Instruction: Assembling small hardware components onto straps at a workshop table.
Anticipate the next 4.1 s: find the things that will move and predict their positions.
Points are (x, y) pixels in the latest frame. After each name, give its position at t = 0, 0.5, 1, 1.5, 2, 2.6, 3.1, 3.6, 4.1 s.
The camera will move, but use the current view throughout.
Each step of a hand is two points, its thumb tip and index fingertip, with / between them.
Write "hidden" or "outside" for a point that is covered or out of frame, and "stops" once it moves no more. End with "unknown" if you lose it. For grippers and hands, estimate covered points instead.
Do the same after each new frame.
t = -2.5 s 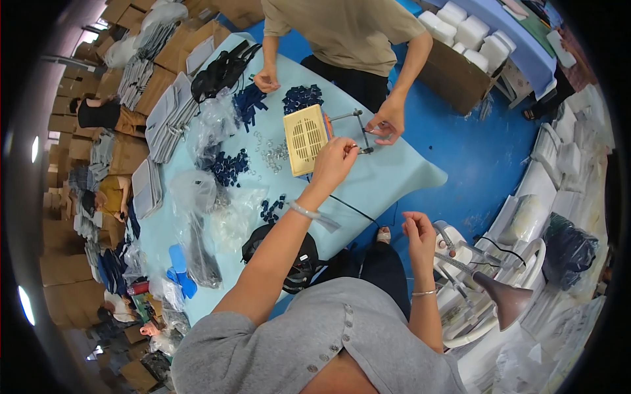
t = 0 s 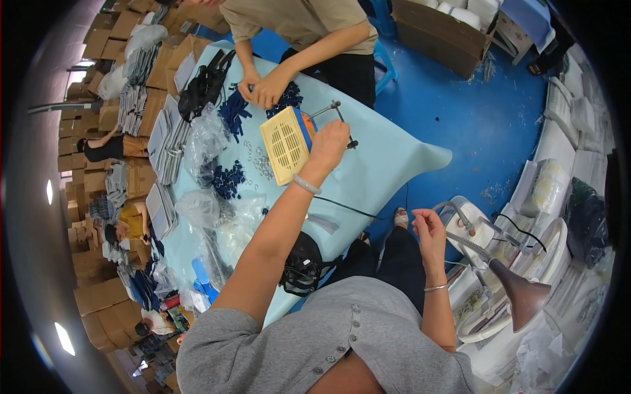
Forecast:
navy strap loop: hidden (336, 147) (311, 183) (281, 208) hidden hidden hidden hidden hidden
short navy strap: hidden hidden hidden hidden hidden hidden hidden (244, 181) (241, 208)
left hand: (346, 135)/(345, 131) (336, 150)/(342, 151) (304, 185)/(310, 185) (275, 208)/(283, 208) (249, 217)/(255, 215) (253, 192)/(254, 190) (253, 177)/(248, 172) (243, 186)/(245, 182) (235, 208)/(237, 204)

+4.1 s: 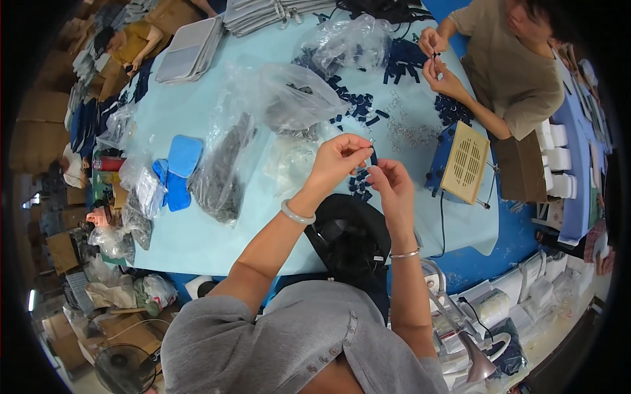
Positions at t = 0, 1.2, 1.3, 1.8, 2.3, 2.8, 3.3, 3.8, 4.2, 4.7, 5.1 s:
short navy strap: (374, 157) (372, 186) (373, 189) (373, 191) (376, 193) (377, 191) (388, 198) (386, 202) (387, 201) (384, 210) (384, 200)
left hand: (369, 150)/(368, 147) (369, 189)/(365, 184) (369, 192)/(365, 187) (367, 190)/(363, 192) (371, 193)/(367, 193) (373, 191)/(373, 191) (381, 207)/(381, 201) (378, 207)/(378, 212) (382, 209)/(381, 212) (377, 211)/(380, 217) (373, 198)/(383, 204)
right hand: (381, 167)/(376, 165) (379, 194)/(381, 193) (381, 195)/(383, 194) (386, 197)/(383, 198) (384, 195)/(383, 196) (388, 195)/(387, 198) (391, 204)/(398, 202) (390, 207)/(389, 211) (393, 206)/(396, 215) (396, 204)/(392, 224) (413, 205)/(400, 219)

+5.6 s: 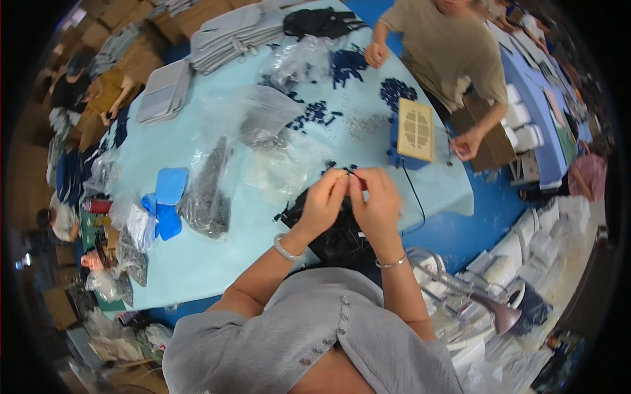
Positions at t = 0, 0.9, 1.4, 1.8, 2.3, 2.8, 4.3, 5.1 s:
short navy strap: (349, 172) (347, 213) (346, 206) (346, 200) (336, 186) (343, 182) hidden (314, 202)
left hand: (344, 180)/(347, 181) (341, 211)/(345, 217) (344, 209)/(344, 212) (339, 204)/(345, 209) (329, 189)/(341, 190) (339, 185)/(344, 188) (308, 230)/(305, 212) outside
right hand: (356, 181)/(361, 177) (354, 212)/(355, 217) (348, 201)/(357, 209) (351, 188)/(358, 205) (360, 176)/(351, 181) (350, 184)/(354, 180) (353, 167)/(361, 178) (318, 193)/(328, 203)

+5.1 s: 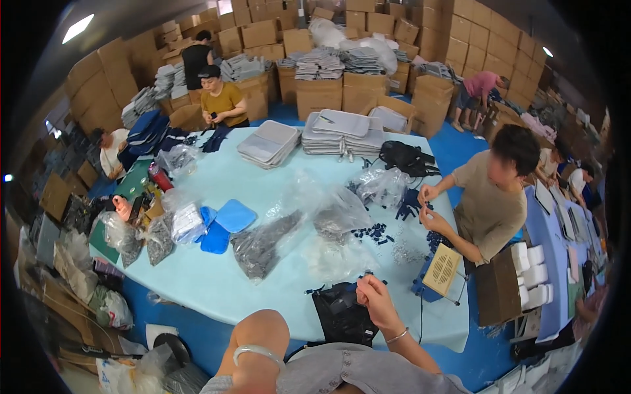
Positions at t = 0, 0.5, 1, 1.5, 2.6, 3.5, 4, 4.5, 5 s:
short navy strap: (355, 287) (356, 290) (360, 296) (358, 290) (354, 290) (371, 285) (374, 281) (372, 283) (372, 286)
left hand: outside outside outside outside outside outside (369, 287)/(369, 272) (371, 288)/(372, 280) (370, 289)/(370, 285)
right hand: (360, 282)/(364, 291) (364, 283)/(367, 291) (368, 288)/(372, 296) (366, 284)/(370, 293) (362, 281)/(367, 289) (381, 282)/(379, 287) (383, 281)/(379, 286) (383, 284)/(378, 287) (381, 288)/(380, 286)

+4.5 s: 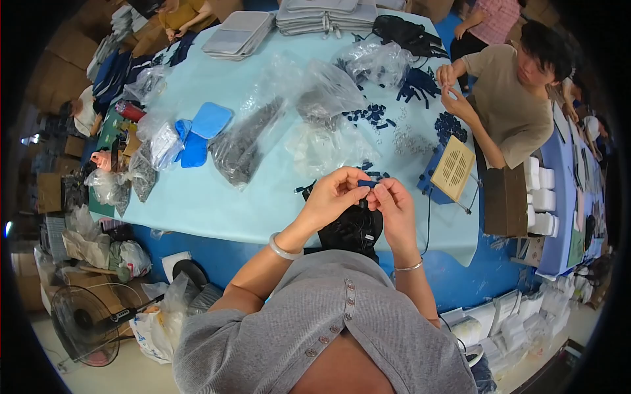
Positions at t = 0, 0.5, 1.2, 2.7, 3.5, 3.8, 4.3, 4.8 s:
short navy strap: (367, 183) (367, 187) (377, 195) hidden (366, 187) (368, 184) (361, 175) (325, 169)
small metal ring: hidden (373, 193) hidden hidden (390, 192) (411, 214) (391, 189) (375, 170)
left hand: (366, 190)/(367, 180) (365, 191)/(365, 186) (370, 198)/(369, 197) (352, 197)/(353, 195) (361, 192)/(372, 194) (365, 187)/(376, 190) (358, 174)/(361, 181) (326, 172)/(329, 170)
right hand: (380, 185)/(375, 189) (379, 190)/(378, 187) (379, 196)/(385, 201) (364, 197)/(368, 196) (396, 196)/(391, 200) (416, 215)/(413, 219) (422, 238)/(421, 237) (381, 172)/(378, 170)

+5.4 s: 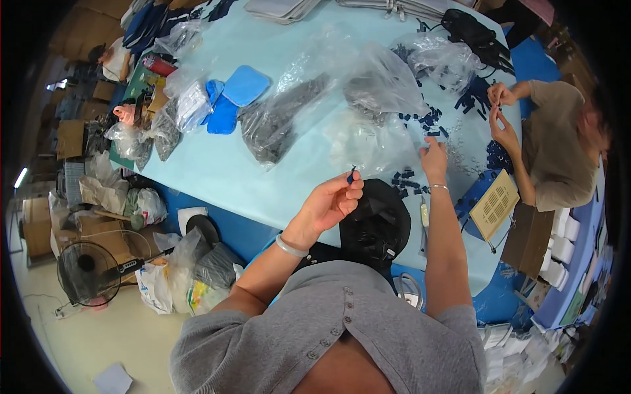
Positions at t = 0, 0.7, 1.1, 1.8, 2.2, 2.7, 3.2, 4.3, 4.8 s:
short navy strap: (351, 176) (360, 177) (362, 178) (387, 197) (404, 201) (400, 195) (402, 198) hidden hidden
small metal ring: hidden hidden (416, 163) (412, 206) (409, 215) (411, 219) (411, 218) hidden hidden
short navy strap: (433, 133) (433, 133) (433, 133) (433, 133) (433, 133) (433, 133) (433, 133) (429, 133) (446, 154)
left hand: (349, 177)/(357, 177) (358, 179)/(365, 185) (363, 184)/(369, 178) (381, 193)/(390, 191) (395, 199)/(403, 193) (396, 188)/(400, 190) (400, 192)/(401, 191) (424, 136)/(423, 130) (436, 153)/(436, 145)
right hand: (423, 148)/(427, 138) (428, 151)/(428, 146) (421, 168)/(420, 159) (421, 208)/(417, 199) (417, 215)/(413, 210) (418, 219)/(416, 216) (419, 218)/(415, 214) (420, 244)/(417, 241) (441, 222)/(440, 218)

